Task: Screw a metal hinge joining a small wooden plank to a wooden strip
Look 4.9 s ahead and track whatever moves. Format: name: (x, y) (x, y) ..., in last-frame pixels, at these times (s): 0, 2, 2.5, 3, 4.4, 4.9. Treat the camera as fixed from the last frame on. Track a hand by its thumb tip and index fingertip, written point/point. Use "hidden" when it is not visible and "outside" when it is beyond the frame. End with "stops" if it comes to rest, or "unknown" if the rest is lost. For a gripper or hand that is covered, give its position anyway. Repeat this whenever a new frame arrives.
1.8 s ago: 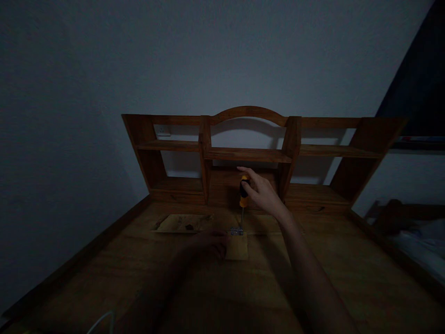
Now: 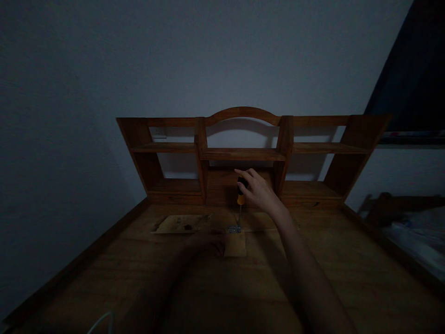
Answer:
right hand: (240, 184)/(236, 172) (243, 184)/(238, 170) (236, 184)/(242, 183) (243, 188)/(237, 175) (253, 193)/(250, 195) (247, 231)/(243, 222)

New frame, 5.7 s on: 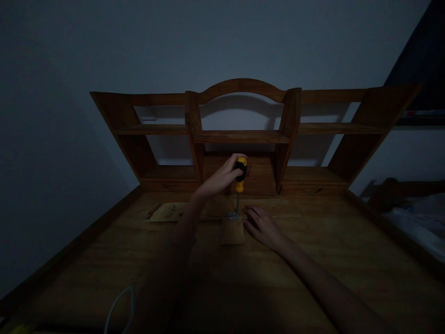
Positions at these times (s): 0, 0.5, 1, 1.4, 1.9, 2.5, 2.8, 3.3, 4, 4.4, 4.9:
yellow and black screwdriver: (240, 183) (239, 183) (238, 184) (236, 183) (238, 182) (236, 182) (235, 175) (214, 160) (211, 164) (233, 179) (235, 179)
left hand: (244, 169)/(249, 159) (246, 174)/(249, 159) (248, 179)/(247, 159) (247, 176)/(246, 157) (246, 169)/(244, 159) (245, 174)/(245, 159) (245, 167)/(241, 148) (218, 148)/(209, 128) (218, 152)/(209, 132) (243, 170)/(240, 153) (245, 172)/(243, 156)
right hand: (246, 221)/(242, 212) (246, 221)/(242, 212) (246, 221)/(242, 212) (246, 221)/(241, 212) (246, 221)/(242, 212) (246, 221)/(242, 212) (246, 219)/(241, 212) (240, 211)/(237, 213) (239, 212)/(236, 210) (238, 198)/(237, 188) (233, 190)/(236, 184)

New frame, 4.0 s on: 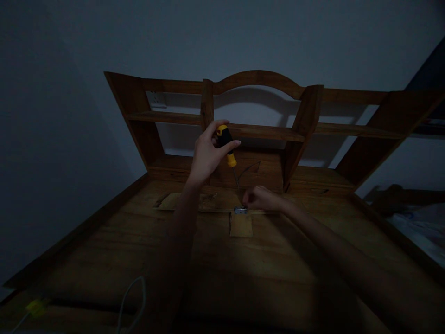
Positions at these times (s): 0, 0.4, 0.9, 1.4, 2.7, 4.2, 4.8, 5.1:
yellow and black screwdriver: (229, 156) (249, 173) (250, 173) (252, 176) stops
left hand: (238, 144)/(231, 123) (260, 165)/(258, 147) (261, 167)/(260, 150) (259, 165)/(264, 150) (259, 159)/(260, 152) (210, 184)/(211, 187) (214, 190)/(216, 194) (215, 190)/(215, 195)
right hand: (248, 206)/(245, 204) (251, 192)/(250, 182) (248, 184)/(249, 179) (248, 185)/(250, 180) (254, 174)/(251, 168) (246, 161)/(245, 151) (250, 162)/(245, 156) (244, 163)/(246, 158)

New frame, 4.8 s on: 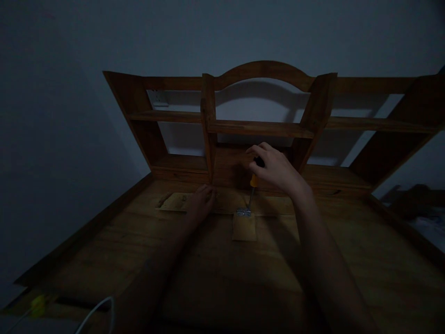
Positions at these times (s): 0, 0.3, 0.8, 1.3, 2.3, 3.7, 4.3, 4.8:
yellow and black screwdriver: (255, 178) (253, 178) (254, 178) (257, 179) (257, 179) (324, 154) (330, 151) (326, 152)
right hand: (253, 162)/(247, 155) (246, 163)/(249, 157) (249, 162)/(252, 159) (254, 166)/(250, 156) (253, 169)/(254, 163) (331, 142)/(332, 123) (339, 141)/(343, 121) (334, 142)/(337, 122)

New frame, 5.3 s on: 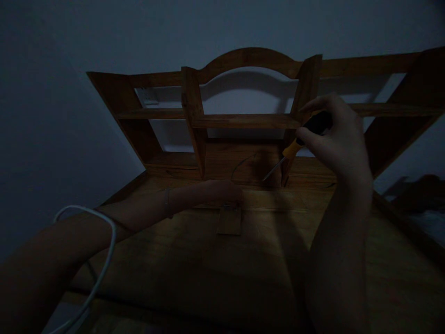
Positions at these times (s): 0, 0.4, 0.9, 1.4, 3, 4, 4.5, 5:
right hand: (303, 132)/(303, 111) (305, 132)/(305, 112) (304, 132)/(304, 112) (305, 132)/(305, 112) (306, 131)/(305, 112) (311, 129)/(311, 111) (314, 128)/(310, 111) (310, 129)/(311, 110)

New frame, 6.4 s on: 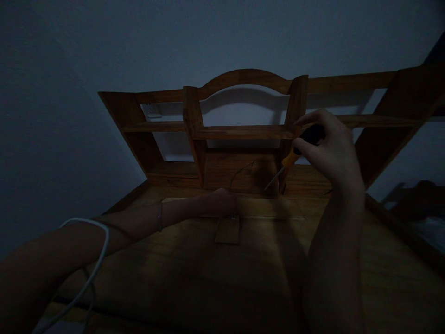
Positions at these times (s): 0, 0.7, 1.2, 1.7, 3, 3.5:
yellow and black screwdriver: (293, 155) (294, 156) (294, 154) (297, 154) (303, 158) (298, 157)
left hand: (236, 210)/(233, 210) (237, 203)/(230, 205) (214, 182)/(219, 186) (128, 233)/(128, 232) (224, 209)/(226, 212) (223, 212)/(222, 214)

